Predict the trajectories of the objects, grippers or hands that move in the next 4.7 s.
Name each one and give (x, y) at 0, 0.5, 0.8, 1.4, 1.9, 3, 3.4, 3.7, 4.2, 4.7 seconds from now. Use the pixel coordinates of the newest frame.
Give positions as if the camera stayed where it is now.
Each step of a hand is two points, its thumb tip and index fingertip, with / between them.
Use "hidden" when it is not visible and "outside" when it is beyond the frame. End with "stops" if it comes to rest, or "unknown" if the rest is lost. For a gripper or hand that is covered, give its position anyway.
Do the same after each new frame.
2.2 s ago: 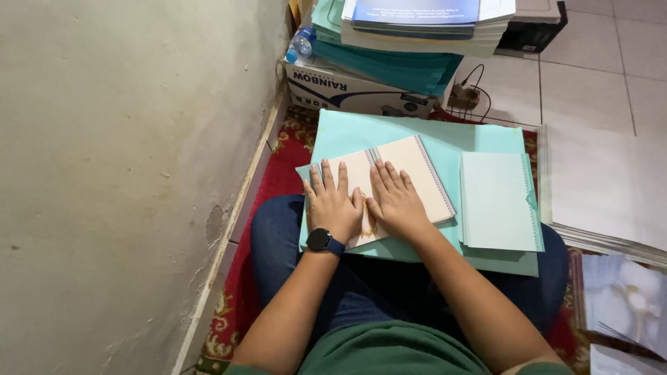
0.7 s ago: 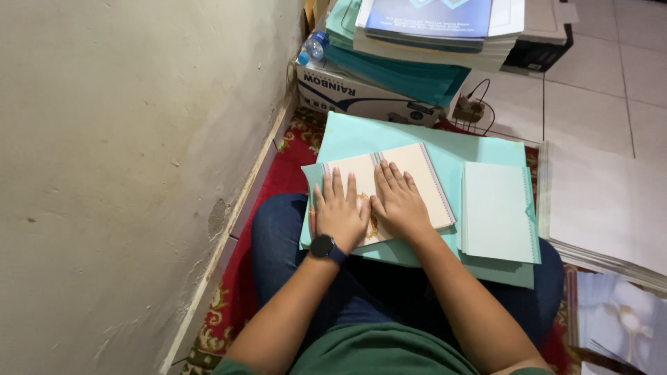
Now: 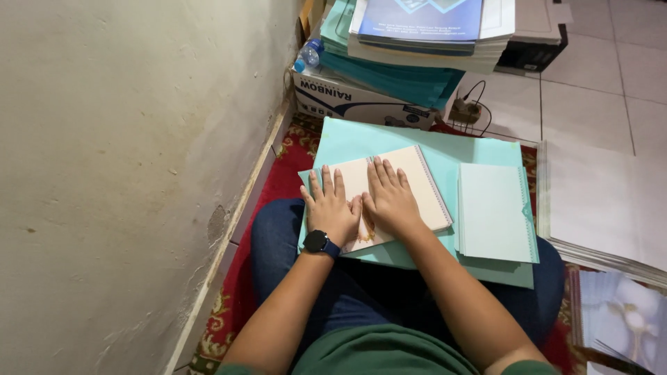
left hand: (359, 198)/(337, 173) (358, 198)/(337, 171) (358, 200)/(338, 172) (351, 177)/(343, 157) (353, 181)/(347, 160) (361, 205)/(355, 180) (355, 195)/(348, 171) (345, 175)/(332, 154) (356, 213)/(354, 189) (353, 216)/(352, 189)
right hand: (362, 194)/(369, 166) (365, 198)/(370, 172) (364, 204)/(369, 176) (367, 207)/(370, 178) (361, 191)/(365, 165) (360, 185)/(364, 162) (360, 185)/(364, 161) (365, 206)/(370, 178) (363, 190)/(368, 166) (439, 246)/(429, 236)

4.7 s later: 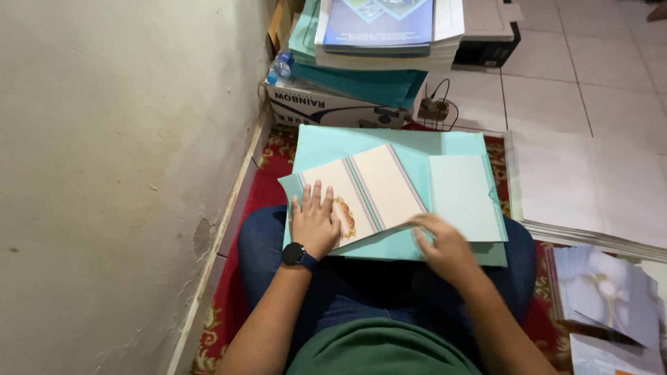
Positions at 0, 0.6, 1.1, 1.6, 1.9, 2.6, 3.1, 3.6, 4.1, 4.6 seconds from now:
cream and teal folding invitation card: (466, 198) (462, 197) (461, 196) (451, 184) (363, 191) (359, 196) stops
left hand: (334, 213)/(330, 188) (336, 215)/(328, 188) (335, 215)/(328, 188) (331, 212)/(334, 204) (317, 191)/(322, 207) (327, 202)/(309, 190) (325, 206)/(293, 174) (319, 207)/(298, 177) (316, 205)/(296, 179) (315, 203)/(295, 179)
right hand: (416, 232)/(406, 224) (453, 228)/(485, 224) (452, 230)/(487, 210) (448, 207)/(465, 162) (340, 227)/(327, 212) (363, 207)/(363, 197) (357, 216)/(356, 201) (366, 213)/(364, 212) (366, 211)/(365, 211) (364, 208)/(363, 206)

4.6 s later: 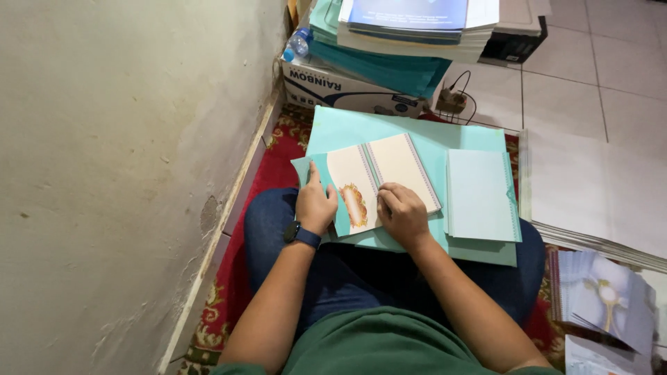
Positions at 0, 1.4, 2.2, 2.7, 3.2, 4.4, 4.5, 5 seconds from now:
left hand: (330, 188)/(310, 162) (354, 203)/(318, 170) (332, 206)/(311, 173) (332, 198)/(317, 178) (355, 196)/(335, 167) stops
right hand: (379, 197)/(379, 195) (367, 187)/(366, 165) (368, 187)/(367, 166) (367, 187)/(367, 166) (352, 180)/(358, 154) (356, 190)/(362, 162) (354, 178)/(358, 152) (361, 199)/(364, 170)

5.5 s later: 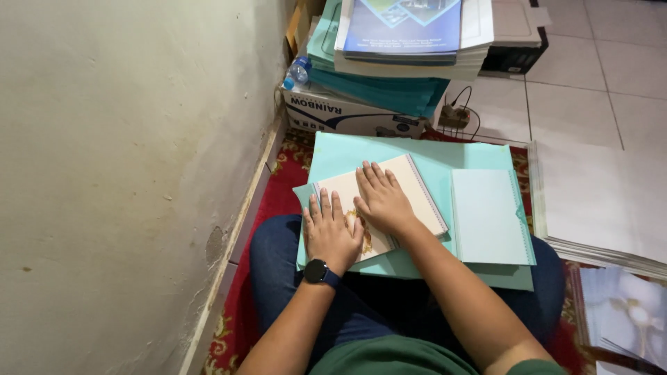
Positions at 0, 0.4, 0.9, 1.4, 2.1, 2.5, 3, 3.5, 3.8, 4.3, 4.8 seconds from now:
left hand: (358, 222)/(334, 193) (359, 223)/(334, 194) (357, 224)/(334, 194) (358, 222)/(336, 194) (361, 229)/(344, 198) (355, 215)/(343, 189) stops
right hand: (354, 198)/(357, 172) (364, 226)/(368, 194) (353, 199)/(358, 172) (366, 224)/(366, 193) (361, 213)/(363, 183) (362, 214)/(364, 183) (360, 215)/(367, 185) (350, 195)/(358, 170) (362, 218)/(366, 189) (354, 198)/(358, 172) (363, 224)/(370, 193)

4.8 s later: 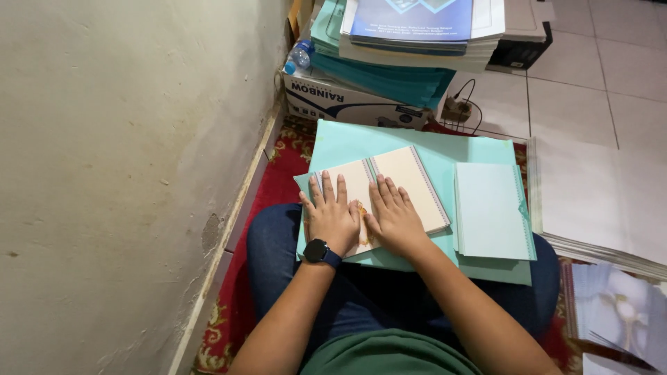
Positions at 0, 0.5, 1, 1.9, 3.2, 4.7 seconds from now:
left hand: (355, 203)/(340, 176) (354, 202)/(340, 176) (362, 224)/(350, 198) (341, 178)/(326, 160) (343, 179)/(328, 160) (343, 178)/(336, 161)
right hand: (364, 216)/(371, 185) (360, 197)/(365, 169) (363, 205)/(368, 175) (362, 189)/(363, 164) (370, 219)/(372, 187) (357, 188)/(362, 161)

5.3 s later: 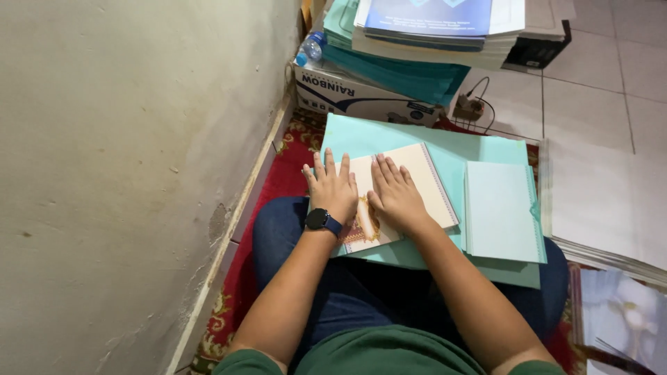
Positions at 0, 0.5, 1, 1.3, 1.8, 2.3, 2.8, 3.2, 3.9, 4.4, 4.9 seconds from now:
cream and teal folding invitation card: (385, 199) (385, 199) (385, 199) (385, 199) (385, 199) (385, 199) (377, 202) (370, 199) (390, 197) (394, 197) (381, 200)
stack of cream and teal invitation cards: (385, 199) (385, 199) (385, 199) (385, 199) (385, 199) (385, 199) (377, 202) (370, 199) (390, 197) (394, 197) (381, 200)
left hand: (352, 174)/(345, 156) (376, 237)/(372, 213) (364, 185)/(345, 161) (359, 184)/(345, 160) (357, 183)/(344, 160) (358, 192)/(344, 164) (328, 194)/(313, 190) (322, 187)/(315, 174) (326, 200)/(319, 189) (328, 204)/(321, 199) (332, 198)/(324, 197)
right hand: (367, 191)/(372, 164) (366, 186)/(370, 159) (369, 190)/(371, 162) (370, 209)/(370, 180) (361, 185)/(365, 158) (393, 198)/(407, 179) (403, 186)/(431, 163) (402, 185)/(430, 161) (446, 207)/(444, 191) (436, 207)/(435, 207) (426, 195)/(438, 175)

